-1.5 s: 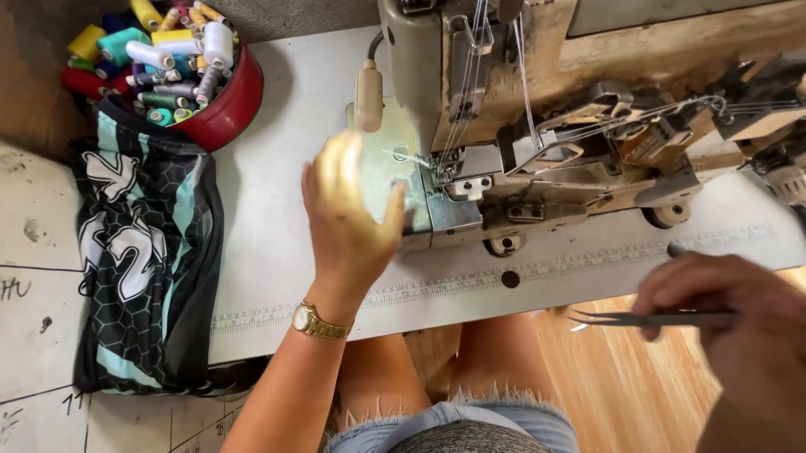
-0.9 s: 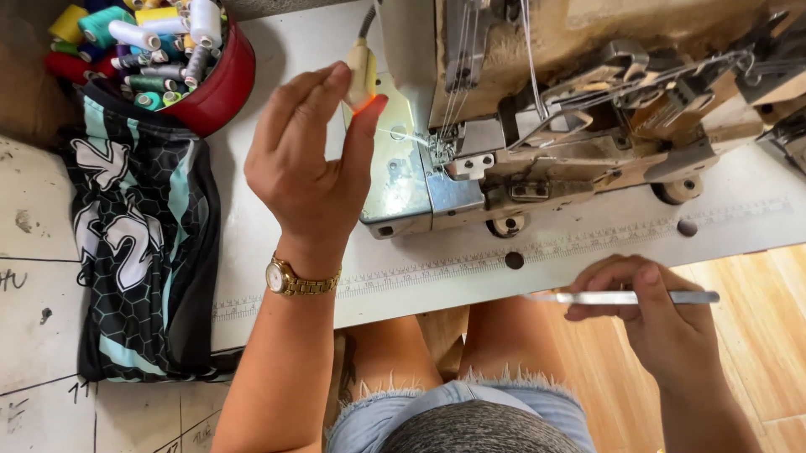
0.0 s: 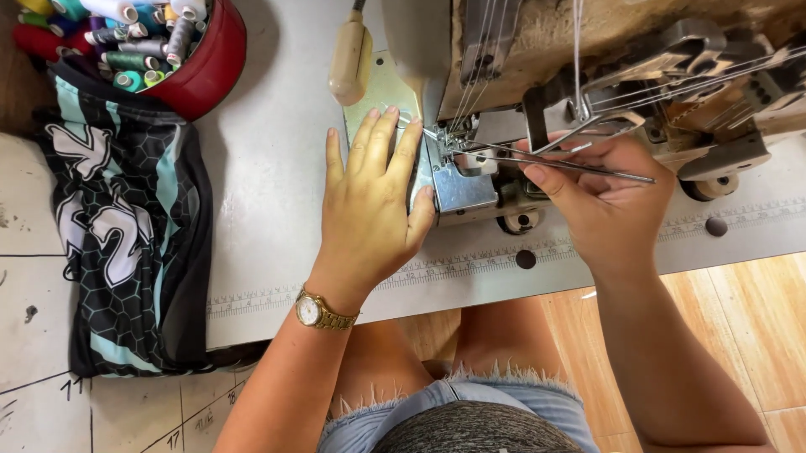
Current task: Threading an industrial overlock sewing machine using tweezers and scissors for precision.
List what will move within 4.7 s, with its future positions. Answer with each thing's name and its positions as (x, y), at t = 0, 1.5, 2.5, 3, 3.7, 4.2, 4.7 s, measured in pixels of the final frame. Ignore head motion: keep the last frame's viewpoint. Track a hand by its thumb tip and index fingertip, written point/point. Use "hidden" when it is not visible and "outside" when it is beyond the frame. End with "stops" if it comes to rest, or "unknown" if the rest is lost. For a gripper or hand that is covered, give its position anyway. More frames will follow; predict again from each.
metal tweezers: (560, 164) (539, 155) (552, 235) (523, 241) (572, 261) (572, 261) hidden
white thread strands: (448, 141) (436, 142) (439, 224) (445, 211) (455, 199) (454, 149) (451, 200)
left hand: (429, 189)/(417, 124) (429, 190)/(411, 124) (442, 206)/(451, 196) (432, 251)/(453, 248) (354, 371)/(378, 361) (457, 194)/(487, 190) (447, 248)/(473, 253)
right hand: (527, 169)/(556, 156) (513, 158)/(532, 150) (528, 251)/(540, 231) (539, 244)/(557, 232) (462, 228)/(444, 222) (534, 178)/(575, 90) (454, 266)/(475, 99)

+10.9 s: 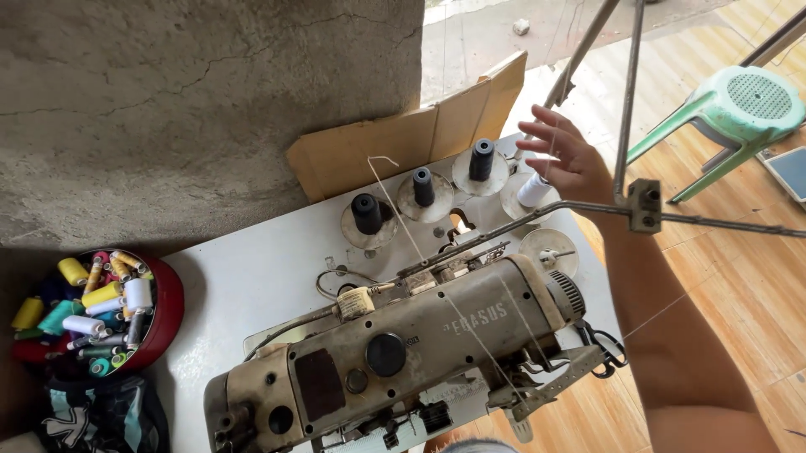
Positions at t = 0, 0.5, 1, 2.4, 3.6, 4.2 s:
white thread strands: hidden hidden (355, 424) outside outside outside
right hand: (536, 164)/(524, 126) (595, 277)/(586, 238) outside outside outside outside

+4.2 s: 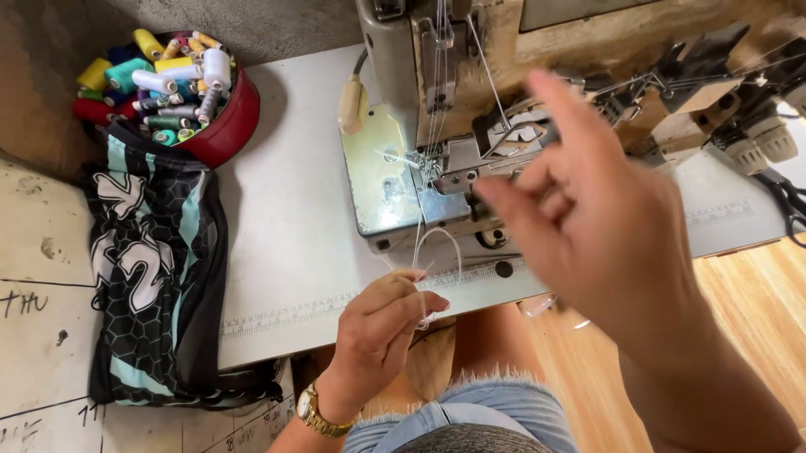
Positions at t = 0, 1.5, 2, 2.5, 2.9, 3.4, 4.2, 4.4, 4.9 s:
white thread strands: (419, 245) (424, 262) (404, 292) (410, 296) (424, 252) (415, 248) (412, 279) (413, 279) (427, 292)
right hand: (480, 199)/(498, 175) (450, 195)/(493, 97) (470, 192)/(486, 152) (413, 343)/(400, 339) (463, 438)/(421, 413) (456, 181)/(478, 113) (477, 197)/(465, 118) (480, 200)/(466, 124) (439, 219)/(437, 204)

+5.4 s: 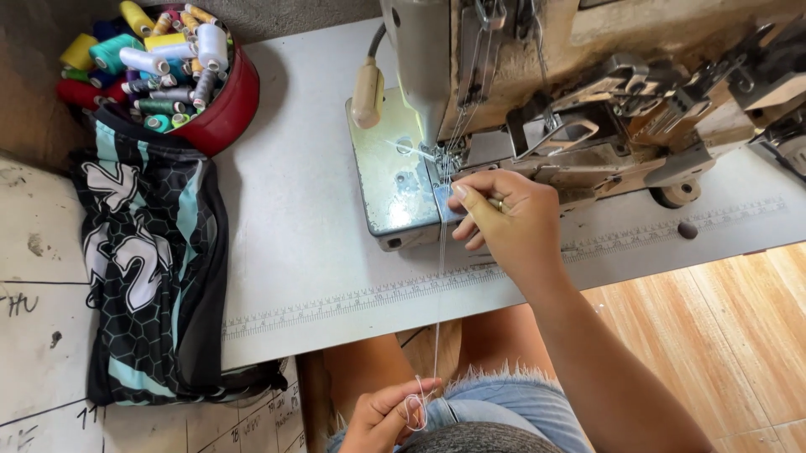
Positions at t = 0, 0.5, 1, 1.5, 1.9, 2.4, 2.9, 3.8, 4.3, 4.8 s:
left hand: (421, 400)/(437, 383) (420, 395)/(436, 379) (420, 392)/(436, 374) (419, 389)/(436, 377) (412, 385)/(431, 368) (444, 393)/(450, 397) (450, 391)/(458, 397) (453, 390)/(460, 394) (451, 390)/(459, 396) (435, 379)/(429, 406)
right hand: (462, 190)/(451, 194) (458, 193)/(452, 191) (486, 254)/(476, 256) (468, 299)/(459, 297) (464, 398)/(452, 401) (475, 337)/(466, 328) (455, 192)/(448, 186) (463, 305)/(441, 305) (442, 341)/(437, 336) (439, 412)/(440, 416)

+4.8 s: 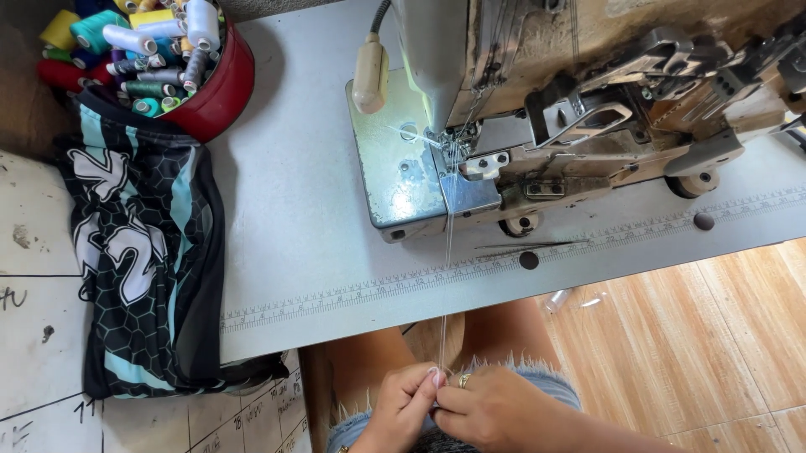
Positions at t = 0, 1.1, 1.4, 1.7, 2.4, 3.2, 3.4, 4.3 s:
white thread strands: (447, 271) (450, 276) (451, 275) (451, 275) (451, 275) (455, 264) (448, 283) (446, 236)
left hand: (440, 373)/(433, 400) (451, 382)/(446, 411) (451, 381)/(446, 410) (451, 382)/(447, 409) (457, 386)/(446, 412) (414, 371)/(417, 390) (402, 286)/(423, 269) (449, 298)/(467, 308)
right hand: (444, 408)/(445, 411) (460, 180)/(454, 174) (460, 175)/(476, 167) (465, 182)/(454, 175) (473, 221)/(470, 235) (459, 329)/(440, 327) (442, 400)/(431, 398) (493, 227)/(450, 119)

